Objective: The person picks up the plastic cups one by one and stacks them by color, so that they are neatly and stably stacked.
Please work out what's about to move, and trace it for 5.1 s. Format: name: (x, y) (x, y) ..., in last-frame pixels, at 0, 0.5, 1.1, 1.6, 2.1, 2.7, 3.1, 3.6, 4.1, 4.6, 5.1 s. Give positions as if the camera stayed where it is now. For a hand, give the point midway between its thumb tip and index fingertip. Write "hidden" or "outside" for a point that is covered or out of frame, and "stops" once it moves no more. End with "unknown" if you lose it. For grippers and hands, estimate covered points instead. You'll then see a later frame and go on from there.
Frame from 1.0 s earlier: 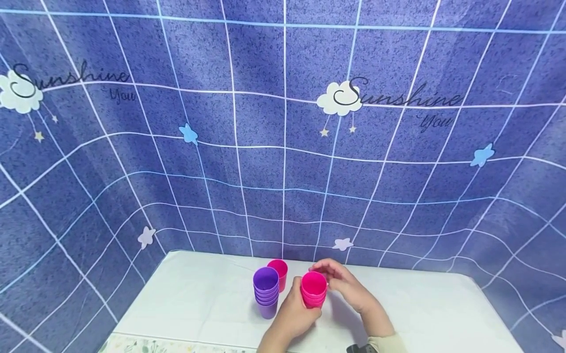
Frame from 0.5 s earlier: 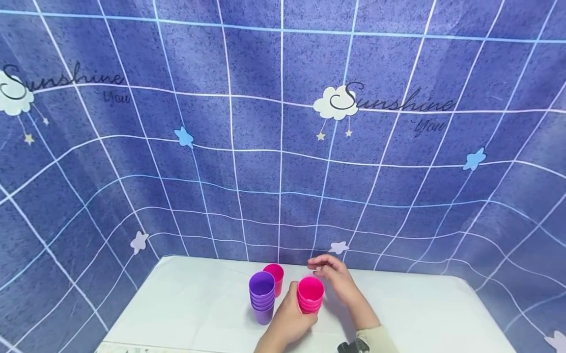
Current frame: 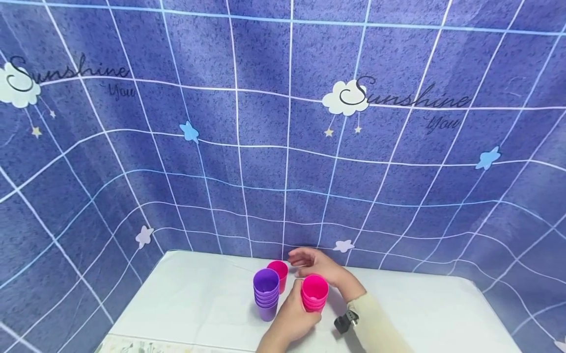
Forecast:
pink plastic cup: (279, 275) (279, 275) (280, 273) (287, 270) (304, 259) (315, 254) (321, 251) (328, 247) (333, 246) (333, 250) (328, 256)
right hand: (288, 265) (279, 267) (274, 273) (282, 268) (296, 255) (308, 250) (314, 246) (324, 243) (328, 242) (329, 246) (321, 255)

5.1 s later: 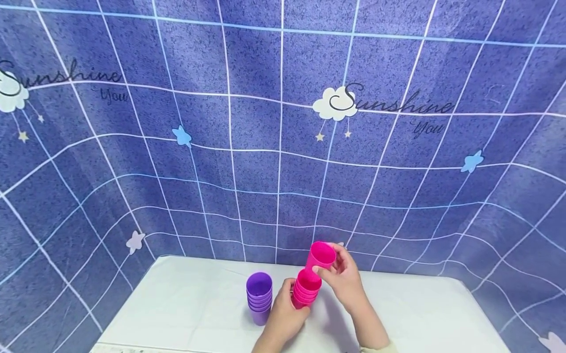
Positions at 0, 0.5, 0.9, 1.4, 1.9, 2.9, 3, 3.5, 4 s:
pink plastic cup: (320, 258) (314, 266) (310, 271) (308, 275) (309, 278) (306, 281) stops
stack of pink cups: (306, 288) (304, 291) (304, 292) (303, 294) (303, 295) (303, 298) stops
right hand: (314, 258) (308, 265) (303, 269) (300, 273) (301, 276) (299, 280) (299, 280) (300, 283) (300, 287)

